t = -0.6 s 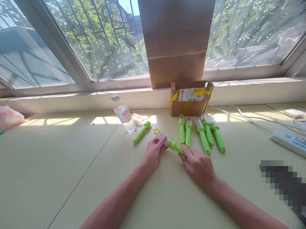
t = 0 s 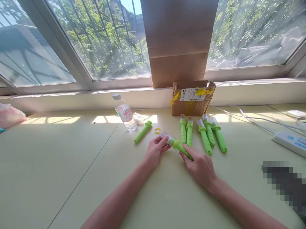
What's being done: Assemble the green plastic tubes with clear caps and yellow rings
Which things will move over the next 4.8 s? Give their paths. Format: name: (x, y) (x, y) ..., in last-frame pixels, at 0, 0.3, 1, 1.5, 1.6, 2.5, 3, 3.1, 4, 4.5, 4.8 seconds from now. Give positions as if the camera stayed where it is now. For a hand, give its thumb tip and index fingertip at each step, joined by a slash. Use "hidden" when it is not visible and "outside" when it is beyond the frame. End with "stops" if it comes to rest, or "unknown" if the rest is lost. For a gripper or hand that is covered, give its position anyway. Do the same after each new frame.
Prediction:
right hand: (183, 153)/(181, 145) (182, 154)/(181, 146) (182, 154)/(181, 148) (185, 152)/(183, 146) (184, 153)/(183, 147) (184, 153)/(181, 147) (184, 153)/(181, 146) (184, 154)/(181, 146) (184, 155)/(180, 148) (183, 155)/(177, 147) (184, 154)/(177, 150)

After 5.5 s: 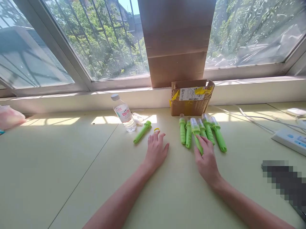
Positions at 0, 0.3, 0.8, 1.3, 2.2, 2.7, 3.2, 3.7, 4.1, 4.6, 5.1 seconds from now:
green tube with clear cap: (197, 135) (198, 136) (198, 138) (193, 140) (195, 133) stops
green tube without cap: (142, 132) (142, 132) (142, 132) (142, 132) (142, 132) (142, 132) (142, 132) (142, 132) (142, 132) (147, 132) (151, 136)
yellow ring: (157, 130) (157, 130) (157, 130) (157, 130) (157, 130) (157, 132) (176, 153) (177, 155) (180, 151) (182, 156) (185, 154)
left hand: (167, 144)/(166, 136) (167, 144)/(167, 137) (167, 145)/(168, 139) (168, 145)/(168, 140) (167, 144)/(167, 139) (166, 143)/(163, 137) (176, 153)/(180, 148) (175, 154)/(180, 154) (166, 144)/(168, 137) (155, 138)/(149, 130) (154, 140)/(153, 132)
right hand: (197, 146)/(197, 135) (197, 148)/(193, 138) (196, 149)/(192, 139) (192, 150)/(190, 140) (187, 155)/(185, 152) (186, 155)/(183, 155) (185, 156)/(179, 148) (181, 160)/(179, 158) (186, 156)/(182, 155) (188, 155)/(181, 153) (190, 155)/(183, 150)

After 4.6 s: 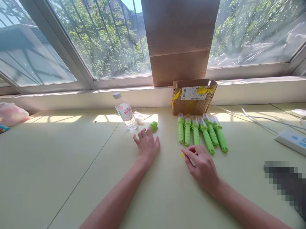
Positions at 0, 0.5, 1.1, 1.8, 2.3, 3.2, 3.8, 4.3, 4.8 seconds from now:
green tube without cap: (148, 131) (152, 134) (165, 145) (167, 148) (168, 148) (168, 148) (168, 150) (169, 154) (171, 156)
left hand: (156, 137)/(150, 129) (154, 139)/(154, 131) (165, 148)/(169, 147) (168, 151)/(172, 149) (168, 152)/(173, 149) (169, 151)/(173, 149) (169, 154)/(176, 148) (181, 160)/(186, 150) (183, 159)/(186, 148)
right hand: (188, 155)/(182, 152) (191, 155)/(184, 149) (190, 156)/(182, 151) (188, 159)/(183, 149) (188, 157)/(186, 156) (189, 158)/(185, 157) (189, 159)/(185, 155) (186, 160)/(186, 156) (187, 159)/(187, 159)

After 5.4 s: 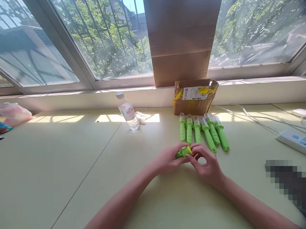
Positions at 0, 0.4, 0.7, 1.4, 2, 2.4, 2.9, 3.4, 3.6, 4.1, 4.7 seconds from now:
green tube without cap: (176, 157) (176, 165) (176, 164) (175, 163) (174, 163) (178, 155) (184, 149) stops
yellow ring: (190, 150) (190, 151) (189, 149) (188, 148) (184, 144) (171, 136) (173, 137) stops
left hand: (191, 158)/(193, 149) (190, 154)/(193, 153) (189, 151)/(192, 152) (185, 149)/(190, 155) (180, 145)/(187, 143) (174, 139)/(173, 137) (177, 142)/(174, 138) (178, 143)/(172, 138) (178, 143)/(171, 139) (178, 144)/(171, 141) (180, 146)/(171, 143)
right hand: (190, 158)/(192, 157) (185, 163)/(191, 154) (185, 160)/(191, 155) (186, 157)/(192, 155) (187, 156)/(188, 148) (180, 165)/(181, 145) (188, 155)/(183, 145) (188, 155)/(184, 145) stops

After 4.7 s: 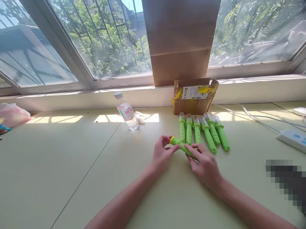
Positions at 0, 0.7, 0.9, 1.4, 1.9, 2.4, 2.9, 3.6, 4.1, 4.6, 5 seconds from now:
right hand: (190, 155)/(184, 145) (189, 154)/(185, 144) (187, 153)/(185, 144) (188, 154)/(185, 145) (189, 153)/(186, 147) (188, 152)/(185, 147) (189, 151)/(185, 149) (189, 153)/(186, 148) (188, 154)/(186, 148) (188, 153)/(185, 149) (189, 152)/(185, 151)

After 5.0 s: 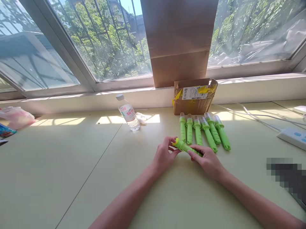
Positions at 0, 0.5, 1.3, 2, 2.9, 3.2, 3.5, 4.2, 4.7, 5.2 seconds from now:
right hand: (189, 151)/(186, 151) (189, 154)/(189, 149) (189, 154)/(187, 149) (191, 153)/(189, 147) (189, 153)/(186, 149) (187, 156)/(185, 146) (189, 152)/(188, 148) (189, 153)/(187, 147) (189, 152)/(189, 150) (188, 154)/(187, 145)

